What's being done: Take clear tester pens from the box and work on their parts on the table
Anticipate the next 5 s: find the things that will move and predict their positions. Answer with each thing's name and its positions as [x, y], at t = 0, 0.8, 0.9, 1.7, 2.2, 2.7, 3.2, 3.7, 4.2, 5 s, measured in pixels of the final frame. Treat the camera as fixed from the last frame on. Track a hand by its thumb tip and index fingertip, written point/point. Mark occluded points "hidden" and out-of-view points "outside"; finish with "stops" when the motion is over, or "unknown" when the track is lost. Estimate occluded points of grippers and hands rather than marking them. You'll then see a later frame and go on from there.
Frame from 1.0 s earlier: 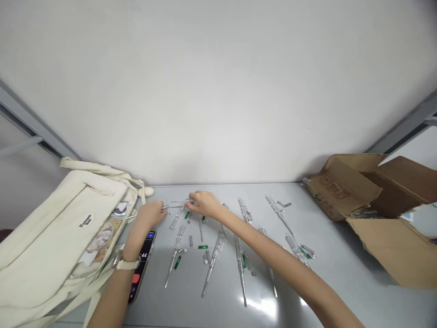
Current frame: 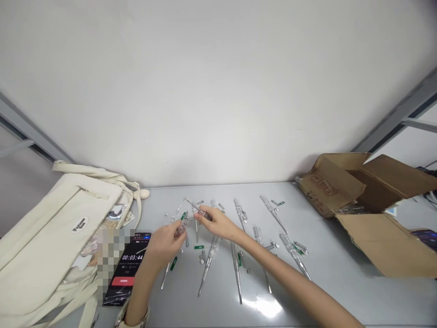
clear tester pen: [180, 231] [146, 217] [150, 217] [172, 220] [189, 222] [172, 209] [159, 199] [159, 202] [159, 206] [159, 206]
clear tester pen: [201, 211] [176, 202] [185, 206] [220, 215] [250, 212] [258, 214] [258, 215] [246, 214] [243, 232] [216, 232]
left hand: [182, 229]/[178, 237] [152, 218]/[152, 219] [152, 215]/[154, 216] [142, 214]/[145, 217] [190, 222]/[189, 219] unknown
right hand: [194, 213]/[205, 220] [176, 207]/[177, 208] [188, 211]/[188, 213] [220, 219]/[224, 225] [244, 213]/[240, 222] [250, 213]/[245, 220] [251, 213]/[247, 221] [245, 221]/[237, 215] [242, 238]/[243, 228] [353, 186]/[352, 190]

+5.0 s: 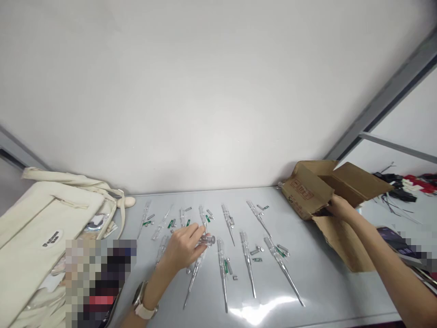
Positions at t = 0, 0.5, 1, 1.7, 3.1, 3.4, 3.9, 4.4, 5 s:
clear tester pen: [203, 240] [198, 242] [197, 244] [192, 245] [192, 241] [192, 238] [190, 239] stops
clear tester pen: hidden [358, 206] [349, 221] [244, 240] [236, 235] [235, 233] [234, 235] [239, 227] [229, 234]
left hand: [199, 235]/[204, 236] [193, 239]/[207, 236] [201, 240]/[204, 242] [199, 236]/[197, 248] [197, 232]/[194, 243] [195, 232]/[193, 242] [193, 232]/[191, 241] [189, 227]/[191, 236] [194, 227]/[191, 240]
right hand: [327, 191]/[325, 195] [344, 209]/[349, 204] [368, 209]/[359, 209] [246, 227]/[252, 237] [248, 229]/[250, 229] [245, 226]/[248, 229] [239, 230]/[242, 235] [246, 220]/[243, 227] [237, 229]/[232, 233]

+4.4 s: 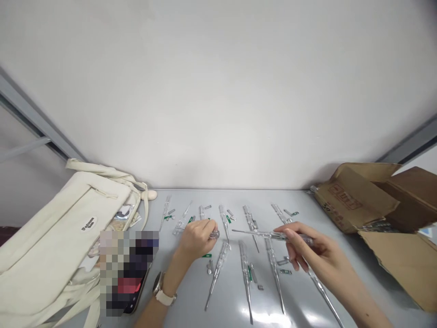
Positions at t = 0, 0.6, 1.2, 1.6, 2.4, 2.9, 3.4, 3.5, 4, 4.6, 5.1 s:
clear tester pen: [272, 236] [260, 242] [261, 255] [259, 256] [256, 256] [255, 255] [255, 255] [256, 255] [256, 257] [260, 259] [260, 259]
left hand: [211, 227]/[213, 237] [216, 228]/[213, 240] [219, 230]/[215, 243] stops
right hand: [283, 229]/[276, 235] [270, 238]/[262, 240] [258, 247]/[263, 269] [252, 255]/[264, 274] [279, 262]/[259, 263] [251, 254]/[259, 266] [247, 251]/[259, 273] [248, 251]/[260, 269] [247, 257]/[259, 268] [253, 258]/[276, 272] [253, 257]/[274, 271]

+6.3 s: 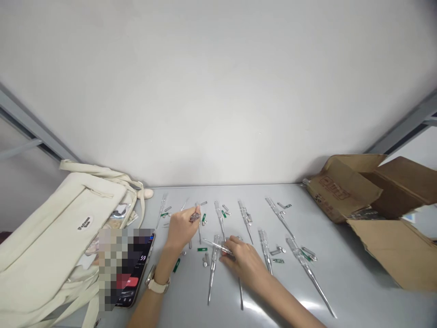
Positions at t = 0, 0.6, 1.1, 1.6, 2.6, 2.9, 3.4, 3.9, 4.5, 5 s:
clear tester pen: [190, 220] [194, 220] [194, 221] [196, 221] [196, 221] [196, 221] [197, 221] [196, 222] [198, 224] [249, 234]
clear tester pen: [223, 249] [315, 217] [304, 208] [276, 213] [269, 206] [288, 202] [289, 206] [282, 195] [289, 199] [287, 238]
left hand: [198, 209]/[194, 224] [201, 211]/[196, 226] [203, 212]/[197, 225] [204, 213]/[198, 227] [205, 214]/[198, 227] [204, 214]/[198, 226] [204, 214]/[199, 225] [205, 214]/[198, 226] [208, 216]/[202, 228] [260, 231]/[255, 238]
right hand: [226, 256]/[225, 258] [301, 217]/[308, 223] [302, 208]/[295, 198] [279, 222]/[273, 202] [273, 218]/[260, 205] [289, 206]/[281, 199] [279, 211]/[284, 218] [272, 199]/[271, 199] [284, 202]/[280, 204] [276, 235]/[274, 254]

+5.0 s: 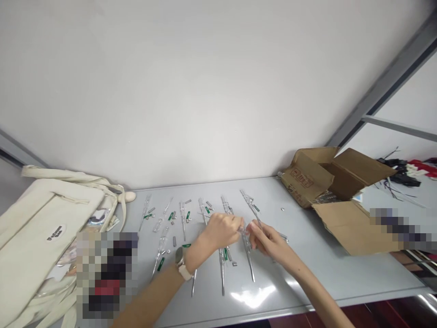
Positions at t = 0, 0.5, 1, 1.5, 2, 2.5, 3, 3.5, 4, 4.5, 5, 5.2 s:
clear tester pen: [229, 226] [227, 226] [207, 223] [249, 204] [271, 192] [267, 191] [264, 186] [238, 181] [223, 201] [267, 202] [271, 204] [273, 203]
clear tester pen: [260, 225] [255, 228] [292, 204] [292, 207] [296, 208] [295, 207] [294, 206] [291, 205] [288, 207] [294, 206] stops
left hand: [238, 222]/[235, 229] [236, 221]/[233, 228] [216, 214]/[213, 228] [262, 212]/[261, 204] [276, 201]/[277, 206] [273, 199]/[275, 206] [267, 194]/[270, 199] [240, 185]/[250, 184] [228, 205]/[231, 195] [269, 190]/[263, 186] [271, 189]/[266, 192] [267, 186]/[267, 194]
right hand: [250, 223]/[250, 241] [244, 225]/[251, 238] [280, 202]/[289, 212] [288, 206]/[291, 208] [292, 208]/[293, 209] [291, 207]/[292, 207] [289, 206]/[289, 205] [283, 205]/[287, 205] [286, 208]/[283, 206] [290, 207]/[289, 205] stops

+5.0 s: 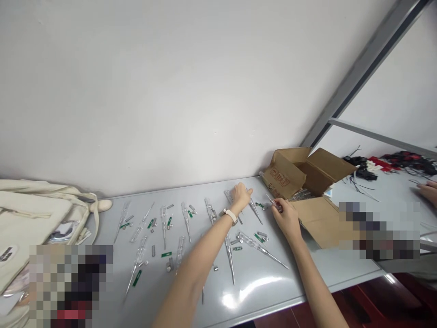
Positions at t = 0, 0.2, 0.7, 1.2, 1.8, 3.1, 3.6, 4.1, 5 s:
clear tester pen: [276, 204] [275, 204] [272, 208] [262, 212] [256, 213] [201, 246] [200, 243] [198, 240] [198, 238]
clear tester pen: hidden hidden hidden hidden hidden hidden hidden [299, 194] [266, 250]
left hand: [252, 189]/[248, 193] [249, 187]/[249, 194] [227, 211]/[229, 216] [206, 241]/[207, 250] [206, 238]/[207, 255] [210, 241]/[203, 233] [209, 239]/[200, 237] [206, 236]/[198, 238] [201, 234]/[197, 240]
right hand: [273, 205]/[272, 204] [270, 203]/[271, 203] [263, 205]/[266, 208] [256, 213]/[263, 217] [252, 216]/[245, 207] [297, 179]/[301, 180] [288, 166]/[291, 162] [302, 167]/[305, 164] [263, 253]/[271, 259]

